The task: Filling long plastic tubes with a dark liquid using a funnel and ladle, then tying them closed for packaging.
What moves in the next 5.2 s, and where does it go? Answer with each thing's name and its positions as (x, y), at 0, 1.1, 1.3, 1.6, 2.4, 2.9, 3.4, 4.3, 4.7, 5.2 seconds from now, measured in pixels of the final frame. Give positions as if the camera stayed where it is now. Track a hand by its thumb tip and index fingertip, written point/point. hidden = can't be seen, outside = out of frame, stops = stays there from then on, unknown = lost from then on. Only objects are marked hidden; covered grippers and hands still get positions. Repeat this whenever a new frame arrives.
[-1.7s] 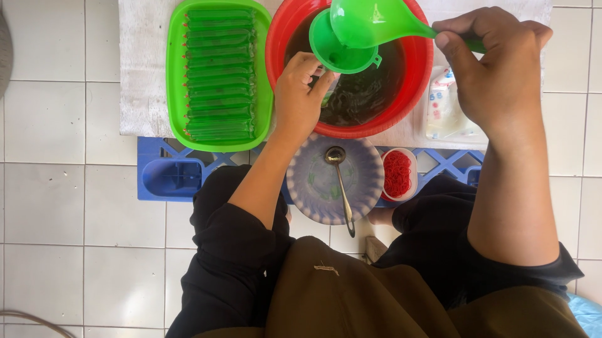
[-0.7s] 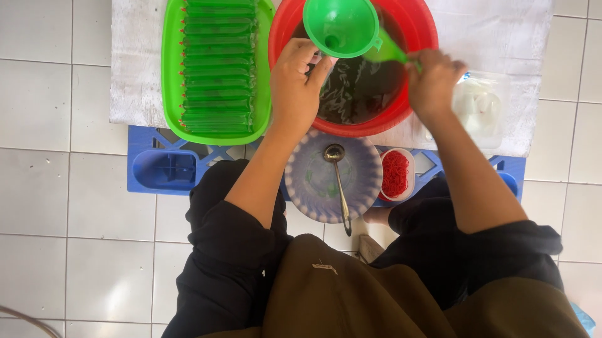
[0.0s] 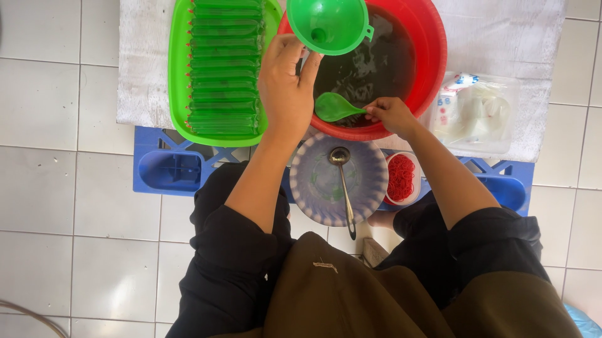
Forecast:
green plastic ladle: (342, 108) (442, 10) (427, 17) (412, 21) (505, 19) (370, 85) (335, 102) (444, 19) (447, 25) (437, 25)
green plastic funnel: (327, 22) (365, 39) (366, 44) (365, 46) (354, 30) (333, 20) (324, 17) (364, 35) (376, 48) (376, 49)
left hand: (318, 49)/(317, 50) (355, 70)/(356, 63) (355, 72)/(359, 63) (356, 69)/(358, 63) (347, 62)/(346, 61) (328, 53)/(329, 53) (316, 48)/(317, 51) (353, 69)/(355, 62) (362, 77)/(364, 72) (362, 74)/(364, 71)
right hand: (368, 108)/(365, 111) (503, 22)/(486, 34) (489, 33)/(476, 41) (477, 38)/(465, 37) (503, 14)/(501, 20) (389, 94)/(387, 92) (362, 106)/(356, 109) (499, 46)/(484, 46) (513, 49)/(496, 47) (496, 52)/(486, 48)

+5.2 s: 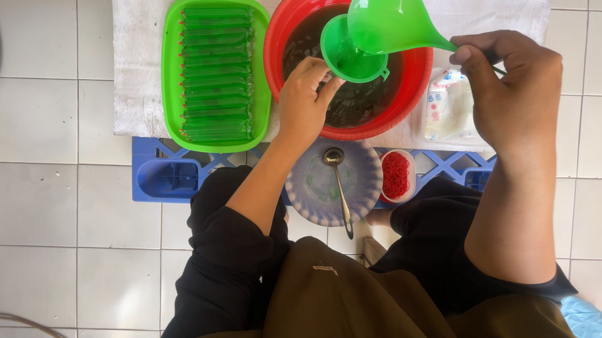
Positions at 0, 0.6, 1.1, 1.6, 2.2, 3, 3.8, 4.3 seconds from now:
green plastic ladle: (406, 26) (418, 7) (357, 87) (334, 112) (354, 69) (373, 54) (372, 60) hidden
green plastic funnel: (352, 52) (346, 43) (316, 32) (302, 26) (293, 21) (312, 35) (313, 37) (332, 43)
long clear plastic tube: hidden hidden hidden hidden (296, 79) (314, 83) (309, 84) (323, 91)
left hand: (340, 77)/(342, 74) (334, 74)/(335, 71) (311, 61)/(312, 59) (299, 57)/(301, 57) (295, 54)/(298, 51) (314, 62)/(315, 53) (311, 62)/(312, 57) (327, 69)/(330, 66)
right hand: (463, 49)/(455, 46) (459, 34)/(454, 26) (380, 98)/(378, 95) (361, 111)/(354, 116) (388, 80)/(380, 80) (410, 68)/(401, 68) (404, 72)/(397, 74) (474, 34)/(457, 43)

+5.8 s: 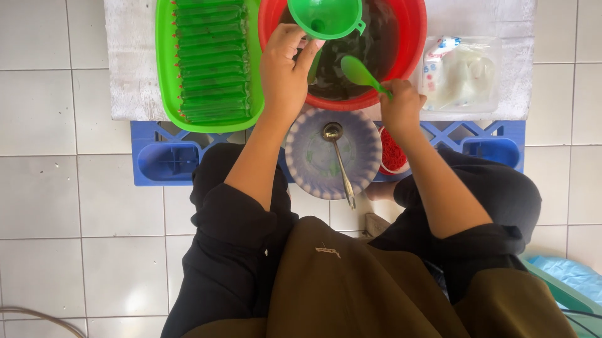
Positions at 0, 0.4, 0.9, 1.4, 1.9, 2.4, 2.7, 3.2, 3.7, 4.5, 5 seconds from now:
green plastic ladle: (363, 75) (357, 144) (326, 150) stops
green plastic funnel: (325, 11) (343, 43) (358, 62) (399, 96) (318, 160) stops
long clear plastic tube: (313, 66) (324, 98) (335, 110) (336, 96) (336, 79) (357, 82) (355, 78) (368, 72) (343, 93) (335, 99) (329, 99)
left hand: (319, 39)/(319, 37) (334, 73)/(334, 64) (346, 89)/(346, 82) (341, 73)/(348, 68) (339, 61)/(347, 52) (364, 63)/(358, 58) (358, 54)/(361, 48) (375, 65)/(381, 57) (343, 37)/(354, 49) (325, 28)/(332, 41) (311, 28)/(319, 37)
right hand: (387, 93)/(384, 87) (379, 137)/(380, 143) (379, 107)/(403, 77) (416, 101)/(415, 106) (353, 122)/(352, 122) (365, 70)/(369, 55) (366, 62)/(371, 59) (370, 61)/(379, 58) (334, 95)/(346, 90) (341, 90)/(328, 101) (337, 95)/(321, 109)

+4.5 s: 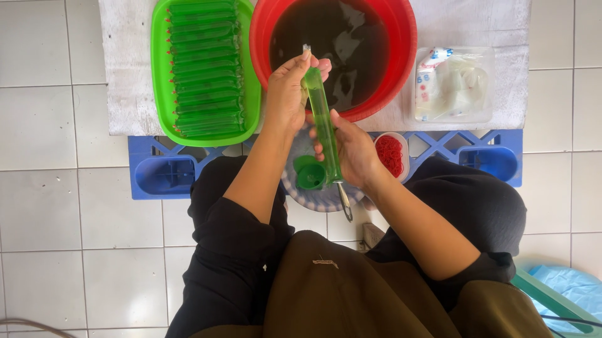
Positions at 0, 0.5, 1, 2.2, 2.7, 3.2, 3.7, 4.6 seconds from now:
long clear plastic tube: (322, 120) (316, 120) (328, 138) (321, 129) (324, 129) (323, 129) (332, 135) (305, 110)
red rubber band: hidden hidden hidden hidden hidden hidden (394, 119) (322, 127)
left hand: (309, 52)/(317, 64) (297, 51)/(305, 59) (336, 74)/(338, 89) (320, 69)/(329, 75) (326, 70)/(333, 78) (325, 71)/(332, 78) (346, 86)/(354, 88) (304, 105)/(313, 106)
right hand: (326, 113)/(315, 121) (323, 117)/(307, 130) (331, 70)/(324, 74) (388, 166)/(392, 169) (390, 168)/(391, 167) (396, 166)/(398, 166) (397, 121)/(407, 120) (344, 147)/(341, 151)

